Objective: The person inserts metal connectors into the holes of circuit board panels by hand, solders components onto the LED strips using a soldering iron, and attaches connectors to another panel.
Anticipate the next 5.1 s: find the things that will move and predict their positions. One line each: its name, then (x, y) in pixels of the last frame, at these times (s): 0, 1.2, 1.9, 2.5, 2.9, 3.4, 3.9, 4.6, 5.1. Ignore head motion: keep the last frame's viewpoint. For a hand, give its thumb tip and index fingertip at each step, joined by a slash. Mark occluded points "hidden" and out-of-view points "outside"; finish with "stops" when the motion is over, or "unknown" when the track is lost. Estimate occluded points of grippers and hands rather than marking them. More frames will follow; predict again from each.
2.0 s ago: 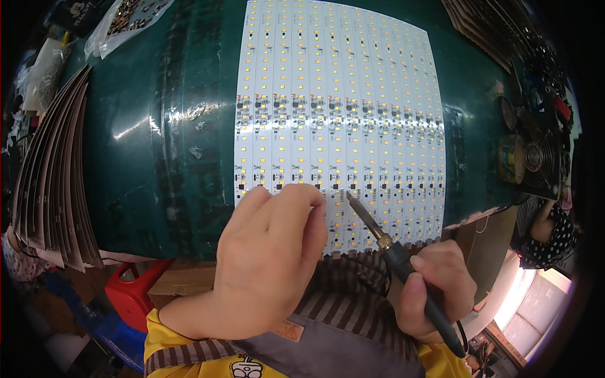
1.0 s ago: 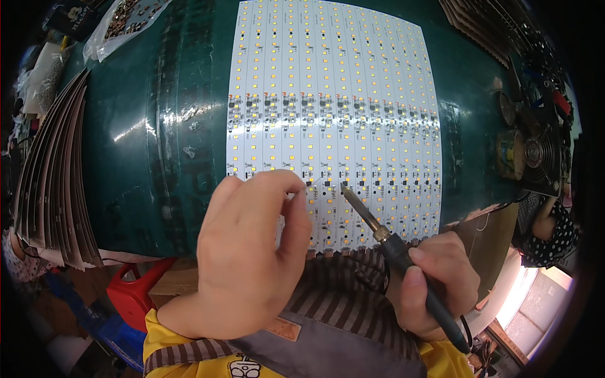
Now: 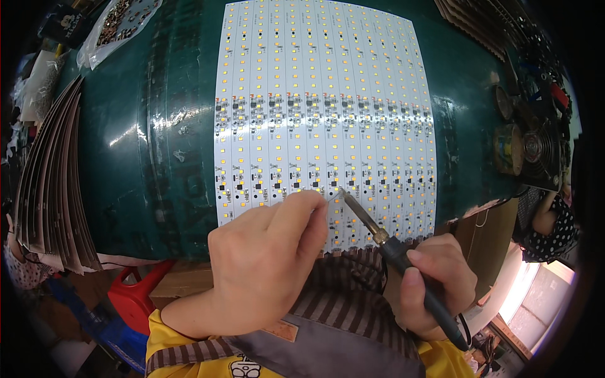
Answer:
soldering iron: (400, 260) (412, 259) (423, 256) (436, 253) (438, 251) (446, 251) (453, 248) (454, 247) (461, 245)
solder wire: (334, 197) hidden hidden hidden hidden (394, 195) (286, 247) hidden hidden
left hand: (309, 213)/(311, 206) (329, 209)/(336, 201) (353, 209)/(357, 202) (362, 206)/(369, 199) (358, 203)/(367, 195) (375, 208)/(382, 202) (382, 207)/(393, 196) (386, 203)/(394, 193) (397, 203)/(407, 198)
right hand: (401, 271)/(412, 255) (415, 271)/(426, 255) (424, 267)/(435, 250) (437, 263)/(449, 246) (438, 261)/(450, 244) (446, 259)/(459, 243) (456, 258)/(467, 242) (455, 256)/(466, 242) (463, 254)/(474, 238)

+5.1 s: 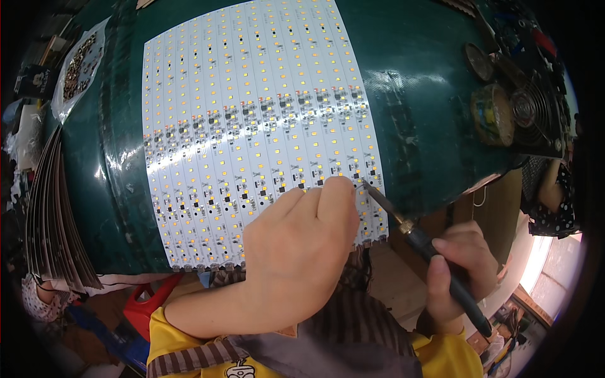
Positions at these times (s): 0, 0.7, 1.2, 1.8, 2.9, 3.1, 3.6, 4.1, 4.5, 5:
soldering iron: (426, 249) (430, 250) (432, 246) (444, 243) (459, 236) (517, 201) (460, 224) (349, 241) (400, 241) (426, 230)
LED strip panel with connectors: (260, 127) (260, 127) (260, 127) (260, 127) (260, 127) (256, 130) (34, 146) (147, 165) (150, 159) (170, 128)
solder wire: hidden hidden hidden hidden (223, 255) (218, 266) (207, 292) (197, 317) (203, 343) (207, 302)
left hand: (337, 205)/(343, 199) (335, 190)/(343, 184) (344, 202)/(343, 205) (352, 203)/(362, 196) (345, 221)/(358, 195) (299, 260)/(322, 207) (43, 320)/(27, 257) (104, 293)/(128, 303) (122, 302)/(144, 322) (231, 355)/(226, 272)
right hand: (431, 260)/(443, 241) (433, 259)/(444, 242) (434, 257)/(446, 240) (447, 250)/(459, 235) (464, 247)/(473, 231) (522, 212)/(525, 197) (421, 272)/(444, 229) (267, 269)/(315, 271) (286, 241)/(324, 245) (312, 222)/(363, 217)

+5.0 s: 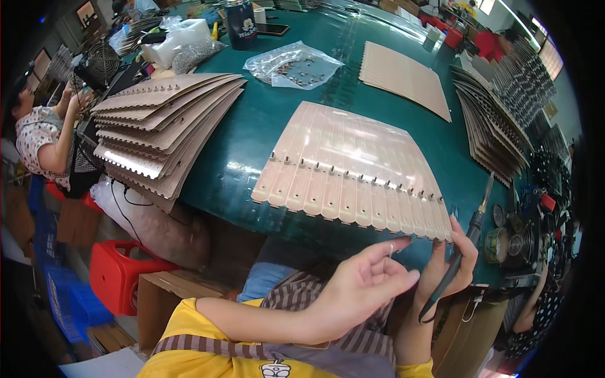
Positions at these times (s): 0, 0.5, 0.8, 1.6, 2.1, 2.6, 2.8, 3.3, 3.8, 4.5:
soldering iron: (471, 236) (460, 255) (477, 276) (525, 260) (514, 243) hidden hidden hidden hidden hidden
LED strip panel with connectors: (354, 168) (332, 164) (217, 68) (156, 90) (155, 87) (158, 93) stops
thin stack of copper-backed circuit panels: (406, 77) (406, 77) (406, 77) (406, 77) (406, 77) (406, 77) (400, 75) (395, 89) (391, 178) (408, 191)
solder wire: (391, 249) (264, 203) (164, 159) hidden hidden hidden hidden (192, 210) (196, 218) hidden
left hand: (405, 273)/(403, 239) (340, 210)/(342, 227) (155, 72)/(158, 84) (99, 102)/(103, 105) (98, 99)/(103, 105) (99, 132)/(111, 146) (167, 219)/(182, 229) (194, 215)/(200, 213) (205, 231)/(213, 220) (371, 183)/(358, 153)
right hand: (434, 234)/(454, 233) (438, 257)/(447, 254) (477, 274)/(482, 263) (536, 249)/(525, 258) (514, 235)/(515, 238) (421, 132)/(434, 112) (417, 106)/(424, 93) (427, 124)/(424, 112) (412, 248)/(421, 234) (419, 270)/(421, 261)

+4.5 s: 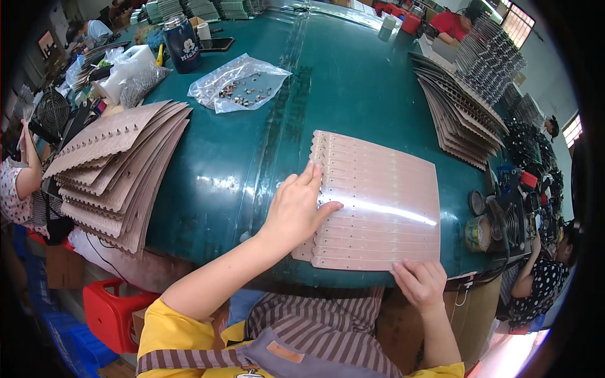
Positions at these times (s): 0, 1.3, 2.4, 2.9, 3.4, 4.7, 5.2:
solder wire: hidden (234, 197) (241, 211) (241, 211) (241, 211) hidden hidden
handful of metal connectors: hidden (245, 87) (251, 98) (264, 153) (289, 178) (308, 204) (308, 205)
small metal connector: hidden hidden hidden hidden (331, 141) (360, 142) (357, 144)
left hand: (334, 200)/(317, 170) (245, 182)/(272, 170) (247, 123)/(268, 129) (268, 126)/(291, 125) (288, 160)/(304, 157) (317, 174)/(329, 178) (321, 175)/(329, 178)
right hand: (399, 274)/(400, 267) (230, 107)/(232, 79) (248, 84)/(252, 96) (248, 138)/(261, 138) (338, 139)/(331, 135) (364, 142)/(364, 141) (362, 145)/(362, 144)

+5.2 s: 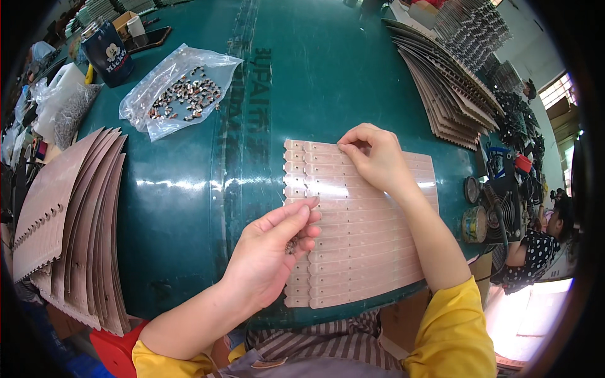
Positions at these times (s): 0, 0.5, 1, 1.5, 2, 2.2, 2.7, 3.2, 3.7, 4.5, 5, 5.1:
small metal connector: hidden (321, 209) (331, 217) (345, 155) stops
small metal connector: hidden hidden hidden hidden hidden hidden hidden hidden (326, 218) (346, 163) stops
left hand: (304, 209)/(312, 203) (311, 213)/(320, 208) (322, 226)/(327, 218) (305, 210)/(316, 208) (314, 214)/(323, 211) (314, 213)/(322, 213) (317, 215)/(323, 214) (315, 213)/(323, 214) (318, 219)/(325, 216) (314, 215)/(323, 213) stops
right hand: (346, 145)/(345, 143) (330, 209)/(326, 196) (339, 219)/(337, 208) (356, 151)/(354, 149) (354, 151)/(352, 149) (353, 150)/(352, 148) (352, 149)/(352, 148) (351, 155)/(350, 152) (341, 205)/(337, 198) (355, 162)/(355, 159) (353, 167)/(354, 164) (353, 169)/(354, 165)

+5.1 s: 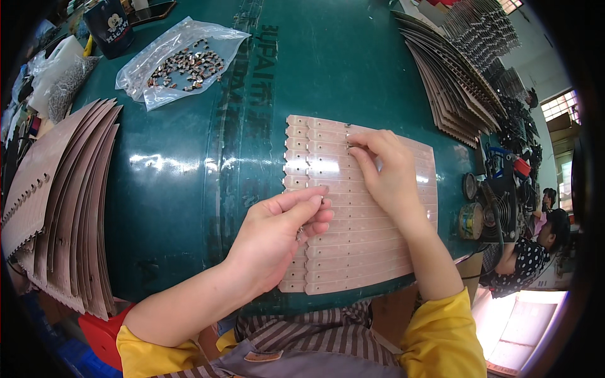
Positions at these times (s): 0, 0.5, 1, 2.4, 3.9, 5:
handful of metal connectors: (300, 231) (301, 245) (300, 236) (295, 235) (302, 231) (299, 230)
small metal connector: (323, 199) (338, 202) (346, 167) (349, 159) stops
left hand: (318, 197)/(326, 192) (331, 200)/(335, 203) (321, 201)/(327, 195) (311, 187)/(320, 186) (310, 194)/(322, 193) (315, 192)/(323, 191)
right hand: (357, 151)/(358, 148) (340, 211)/(339, 197) (356, 174)/(354, 168) (363, 161)/(359, 157) (362, 170)/(359, 166) (356, 161)/(357, 157)

